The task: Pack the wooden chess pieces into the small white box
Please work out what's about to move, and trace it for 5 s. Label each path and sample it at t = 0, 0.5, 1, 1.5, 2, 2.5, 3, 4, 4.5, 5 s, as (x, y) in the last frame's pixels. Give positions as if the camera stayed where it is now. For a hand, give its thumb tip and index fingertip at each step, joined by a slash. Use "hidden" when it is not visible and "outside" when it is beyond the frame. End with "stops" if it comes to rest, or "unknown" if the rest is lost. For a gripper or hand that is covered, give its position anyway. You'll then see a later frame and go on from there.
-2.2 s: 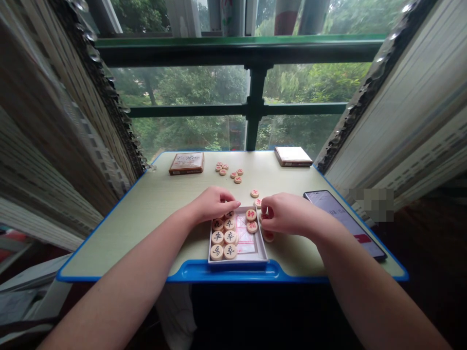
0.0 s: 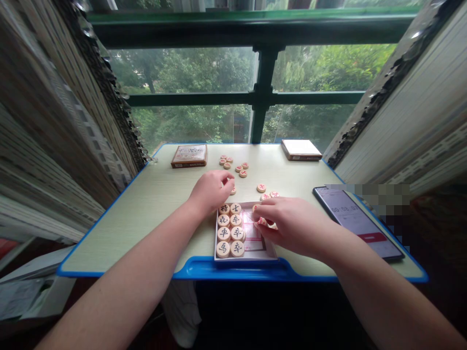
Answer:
round wooden chess piece with red character: (239, 168) (239, 168) (239, 168) (239, 168) (261, 194) (262, 241) (258, 243) (260, 235) stops
left hand: (232, 181)/(234, 182) (230, 181)/(232, 183) (234, 177)/(236, 183) (232, 179)/(231, 188) (235, 181)/(237, 187) (235, 181)/(237, 187) (237, 182)/(238, 187) (247, 191)/(240, 197) (249, 192)/(243, 194) (237, 179)/(239, 176)
right hand: (259, 223)/(261, 226) (278, 180)/(276, 184) (259, 179)/(250, 178) (237, 174)/(236, 172) (258, 194)/(257, 194) (257, 243)/(266, 241) (259, 244)/(262, 246) (257, 226)/(261, 227) (259, 225)/(263, 228) (277, 177)/(266, 178)

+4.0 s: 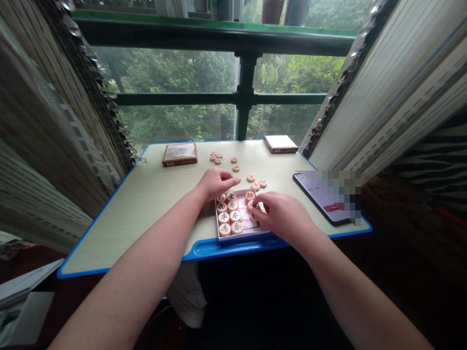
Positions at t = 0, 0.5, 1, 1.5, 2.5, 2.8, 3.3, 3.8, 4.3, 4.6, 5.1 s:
left hand: (241, 180)/(234, 186) (243, 181)/(237, 184) (230, 171)/(232, 168) (228, 172)/(229, 171) (225, 177)/(226, 177) (222, 175)/(226, 173) (220, 179)/(228, 172) (224, 182)/(232, 179) (231, 187)/(234, 181) (233, 187)/(232, 183) (234, 181)/(233, 175)
right hand: (253, 207)/(255, 208) (254, 206)/(257, 209) (265, 166)/(256, 168) (257, 185)/(253, 183) (260, 185)/(254, 178) (253, 183)/(246, 178) (251, 178)/(248, 177) (252, 179)/(250, 179) (251, 180)/(249, 178) (251, 180)/(250, 180) (254, 174)/(253, 173)

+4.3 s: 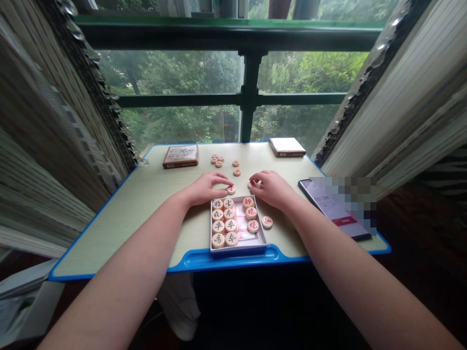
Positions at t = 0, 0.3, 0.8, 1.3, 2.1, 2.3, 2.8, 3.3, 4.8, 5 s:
round wooden chess piece with red character: (252, 186) (252, 186) (256, 180) (261, 177) (256, 179) (252, 210) (254, 224) (252, 198) (252, 224) (253, 223)
round wooden chess piece with red character: (237, 172) (237, 172) (237, 172) (232, 171) (219, 176) (219, 176) (219, 174) hidden hidden hidden
left hand: (229, 193)/(233, 186) (231, 193)/(231, 188) (232, 186)/(232, 180) (236, 173)/(235, 174) (214, 175)/(220, 164) (213, 173)/(222, 166) (224, 175)/(221, 174) (236, 166)/(233, 170) (234, 174)/(234, 178) (231, 172)/(230, 177)
right hand: (251, 185)/(250, 183) (251, 186)/(251, 185) (254, 179)/(253, 178) (259, 177)/(258, 177) (257, 183)/(254, 177) (256, 213)/(253, 210) (263, 229)/(259, 224) (252, 202)/(248, 198) (254, 226)/(258, 224) (255, 224)/(260, 224)

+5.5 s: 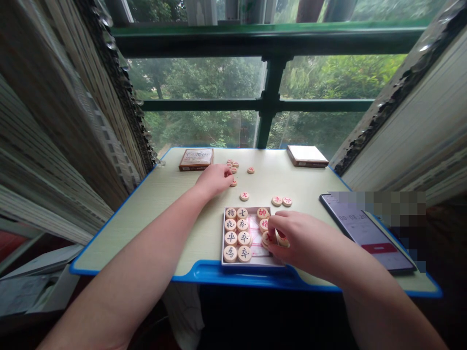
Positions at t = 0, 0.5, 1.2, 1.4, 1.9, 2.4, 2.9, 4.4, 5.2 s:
round wooden chess piece with red character: (233, 183) (234, 181) (250, 182) (258, 189) (260, 193) (262, 191) (265, 193) (272, 255) (271, 255)
left hand: (232, 178)/(232, 178) (234, 185)/(239, 178) (255, 186)/(249, 183) (262, 195)/(258, 191) (261, 202)/(265, 191) (260, 201)/(265, 188) (262, 202)/(268, 187) (261, 190)/(259, 186) (247, 197)/(245, 193)
right hand: (272, 241)/(276, 241) (268, 239)/(276, 240) (268, 210)/(270, 209) (267, 200)/(265, 187) (265, 201)/(260, 196) (262, 195)/(265, 191) (264, 195)/(266, 187) (275, 263)/(276, 263) (280, 268)/(273, 268)

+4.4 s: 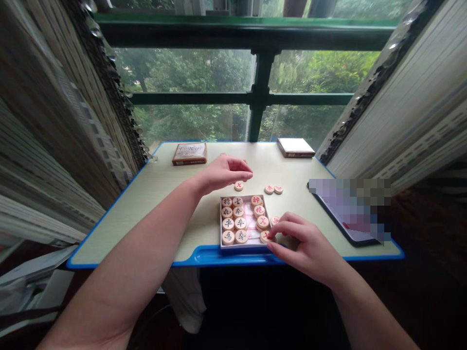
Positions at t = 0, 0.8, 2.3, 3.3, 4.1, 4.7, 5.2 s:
round wooden chess piece with red character: (239, 186) (239, 187) (239, 185) (245, 179) (268, 237) stops
left hand: (254, 177)/(253, 175) (241, 186)/(239, 184) (244, 188)/(240, 184) (248, 184)/(245, 179) (269, 243)/(266, 231) (268, 242)/(262, 231) (267, 237)/(266, 235)
right hand: (269, 241)/(269, 241) (273, 245)/(267, 245) (273, 171)/(271, 175) (266, 185)/(265, 186) (274, 186)/(269, 184) (273, 186)/(269, 185) (277, 192)/(266, 188)

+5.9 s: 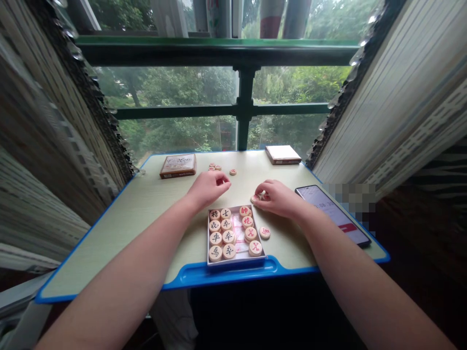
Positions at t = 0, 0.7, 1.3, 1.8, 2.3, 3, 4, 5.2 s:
round wooden chess piece with red character: (216, 174) (216, 174) (222, 180) (228, 186) (229, 186) (230, 189) stops
round wooden chess piece with red character: (218, 168) (218, 168) (224, 174) (228, 180) (230, 181) (236, 184) stops
round wooden chess piece with red character: (212, 165) hidden hidden hidden hidden (221, 184) (225, 183) hidden
left hand: (230, 185)/(228, 187) (213, 173)/(213, 166) (226, 179)/(226, 172) (220, 186)/(230, 175) (224, 182)/(232, 178) (226, 191)/(226, 183) (219, 188)/(226, 182) (231, 183)/(227, 183)
right hand: (253, 200)/(255, 198) (262, 201)/(250, 194) (253, 195)/(245, 195) (253, 200)/(243, 198) (260, 193)/(252, 191) (259, 195)/(253, 192) (251, 193)/(247, 190) (251, 196)/(250, 195)

